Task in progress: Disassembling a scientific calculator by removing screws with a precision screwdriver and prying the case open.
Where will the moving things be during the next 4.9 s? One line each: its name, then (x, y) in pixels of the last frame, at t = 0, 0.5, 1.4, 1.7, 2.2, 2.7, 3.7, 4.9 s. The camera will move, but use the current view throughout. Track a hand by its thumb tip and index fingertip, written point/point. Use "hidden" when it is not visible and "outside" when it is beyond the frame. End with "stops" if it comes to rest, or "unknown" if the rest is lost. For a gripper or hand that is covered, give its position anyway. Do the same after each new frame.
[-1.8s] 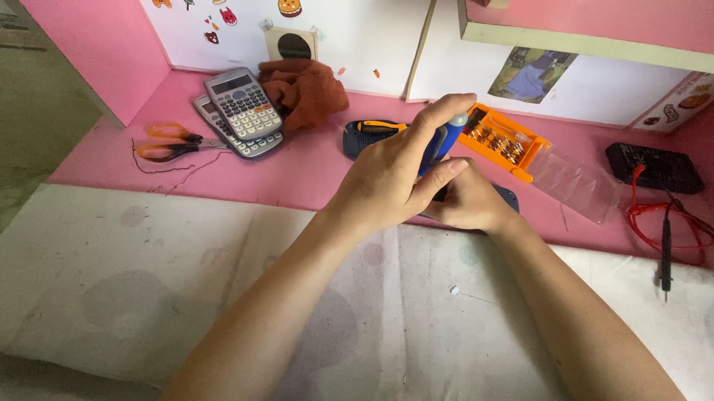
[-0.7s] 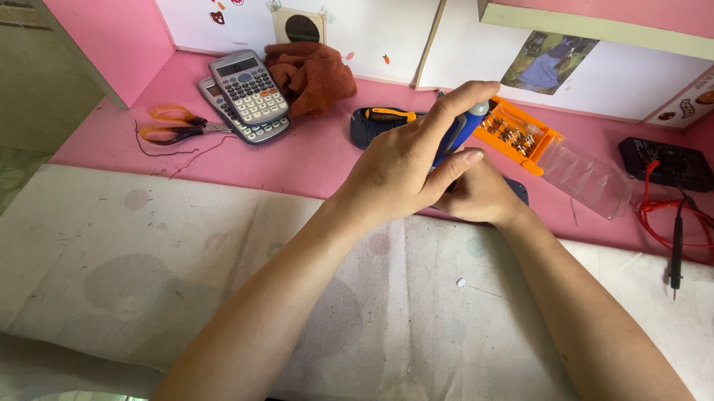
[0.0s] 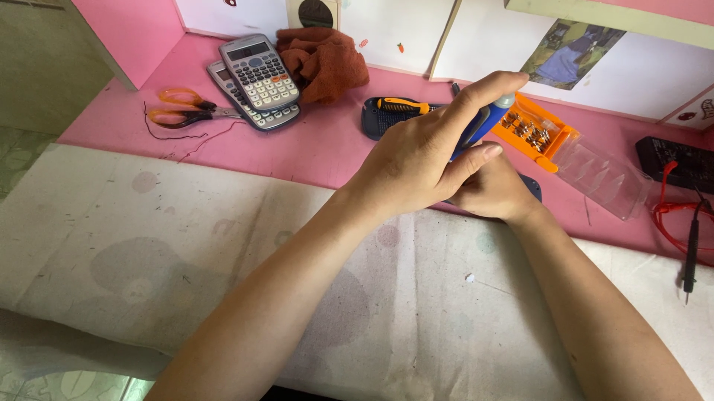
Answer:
blue and grey screwdriver: (479, 129) (482, 130) (494, 137) (469, 118) (458, 113) (459, 112) (460, 112) (465, 109)
left hand: (494, 147)/(515, 78) (495, 150)/(516, 83) (493, 153)/(535, 96) (478, 129)/(497, 68) (469, 129)/(482, 69) (467, 128)/(484, 70) (466, 124)/(478, 71) (483, 116)/(490, 62)
right hand: (440, 188)/(442, 188) (441, 185)/(444, 187) (441, 181)/(442, 183) (446, 181)/(446, 183) (433, 180)/(423, 172) (424, 191)/(421, 183) (419, 181)/(420, 179) (476, 138)/(485, 148)

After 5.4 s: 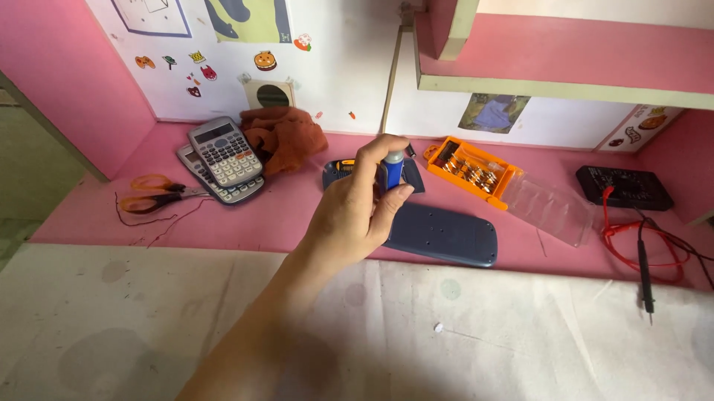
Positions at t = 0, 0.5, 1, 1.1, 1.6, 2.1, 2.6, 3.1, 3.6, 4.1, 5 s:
blue and grey screwdriver: (389, 179) (388, 186) (408, 194) (405, 194) (386, 184) (392, 208) (347, 186) (350, 190) (358, 190) (362, 192) (376, 199)
dark blue scientific calculator: (438, 234) (438, 234) (441, 243) (442, 243) (442, 243) (444, 243) (443, 245) (445, 244) stops
left hand: (404, 189)/(399, 146) (401, 198)/(396, 153) (425, 202)/(424, 155) (417, 197)/(429, 149) (398, 185)/(410, 148) (427, 205)/(420, 173) (368, 166)/(358, 140) (373, 170)/(371, 150) (382, 176)/(380, 160) (385, 178)/(385, 164) (399, 186)/(402, 173)

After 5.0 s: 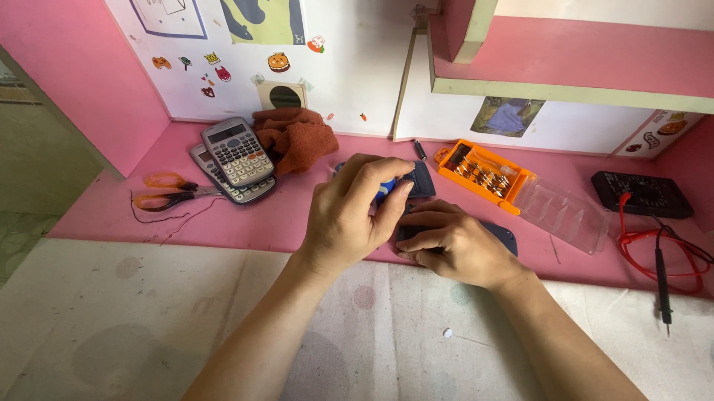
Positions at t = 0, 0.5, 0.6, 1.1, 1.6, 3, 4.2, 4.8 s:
blue and grey screwdriver: (385, 190) (391, 194) (391, 194) (394, 198) (393, 199) (405, 204) hidden hidden
left hand: (408, 178)/(411, 165) (412, 182)/(415, 168) (413, 183)/(414, 166) (416, 189)/(421, 169) (415, 188)/(419, 170) (418, 196)/(431, 180) (419, 208)/(436, 199) (404, 194)/(419, 184)
right hand: (405, 252)/(399, 250) (396, 258)/(401, 257) (398, 259)/(403, 259) (396, 258)/(396, 251) (373, 269)/(380, 246) (359, 272)/(360, 244) (399, 254)/(389, 251) (414, 246)/(396, 249)

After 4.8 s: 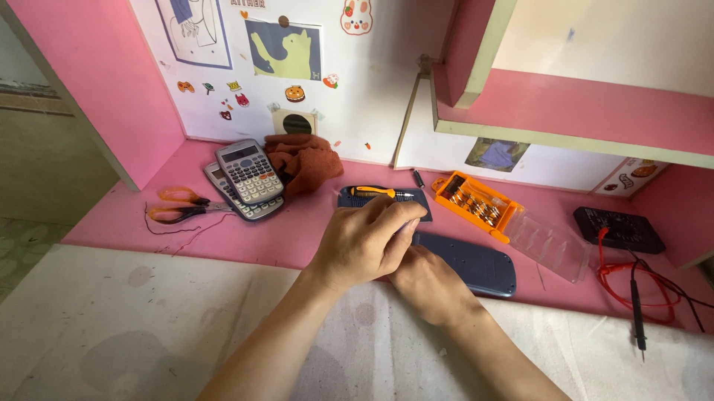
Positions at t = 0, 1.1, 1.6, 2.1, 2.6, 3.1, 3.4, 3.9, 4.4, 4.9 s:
blue and grey screwdriver: hidden (330, 190) (381, 224) (372, 236) (411, 249) (431, 287) (435, 289) (441, 291) stops
dark blue scientific calculator: (461, 264) (443, 261) (485, 260) (495, 292) (485, 306) (477, 307) (479, 306) stops
left hand: (411, 219)/(425, 210) (345, 175)/(351, 166) (359, 180)/(362, 176) (345, 186)/(348, 186) (397, 197)/(389, 194) (433, 254)/(430, 275) (480, 298)/(473, 271) (451, 308)/(478, 263) (440, 300)/(467, 262) (479, 319)/(471, 260)
right hand: (413, 268)/(396, 270) (415, 190)/(414, 174) (459, 298)/(453, 236) (468, 352)/(451, 264) (463, 366)/(438, 278) (452, 366)/(429, 291) (433, 349)/(445, 293) (443, 348)/(446, 310) (443, 342)/(434, 296) (443, 342)/(430, 281)

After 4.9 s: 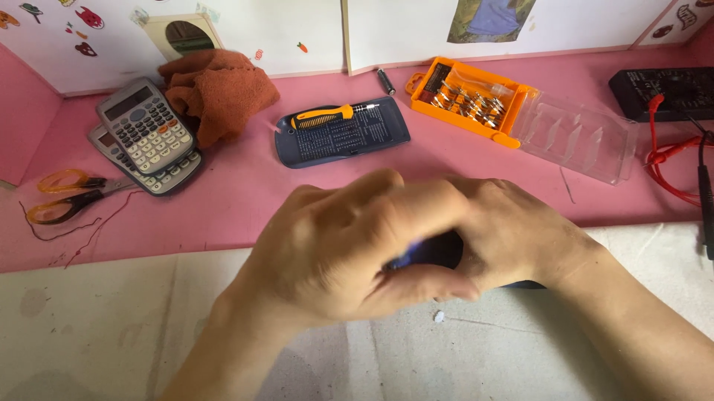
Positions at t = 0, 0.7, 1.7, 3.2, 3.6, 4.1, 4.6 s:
blue and grey screwdriver: (404, 257) (405, 259) (397, 256) (427, 254) (472, 296) (464, 294) (417, 243)
dark blue scientific calculator: (477, 252) (474, 253) (477, 254) (484, 254) (462, 235) (456, 237) (475, 252)
left hand: (475, 280)/(448, 192) (478, 264)/(441, 197) (463, 234)/(423, 204) (476, 238)/(467, 205) (506, 268)/(531, 280) (504, 266)/(524, 279) (488, 255)/(449, 190)
right hand: (438, 286)/(413, 213) (424, 289)/(433, 228) (434, 282)/(418, 216) (454, 261)/(451, 224) (441, 283)/(421, 238) (449, 282)/(420, 245) (430, 277)/(439, 228)

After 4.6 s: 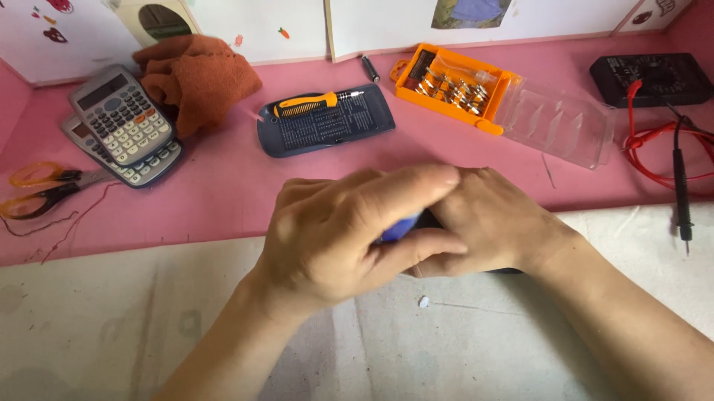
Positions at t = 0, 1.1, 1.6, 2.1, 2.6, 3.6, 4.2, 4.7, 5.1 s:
blue and grey screwdriver: (399, 228) (380, 203) (362, 178) (341, 181) (339, 181) (333, 163) (337, 178) stops
left hand: (470, 238)/(429, 173) (435, 201)/(414, 148) (406, 179)/(379, 96) (375, 169)/(358, 125) (373, 163)/(356, 129) (374, 155)/(335, 108) (374, 158)/(344, 122) (378, 163)/(348, 127) (382, 167)/(352, 129)
right hand: (416, 264)/(425, 216) (403, 265)/(409, 205) (397, 267)/(397, 200) (397, 271)/(383, 183) (386, 254)/(382, 181) (394, 243)/(398, 198) (390, 233)/(406, 202) (395, 228)/(411, 188) (399, 225)/(408, 183)

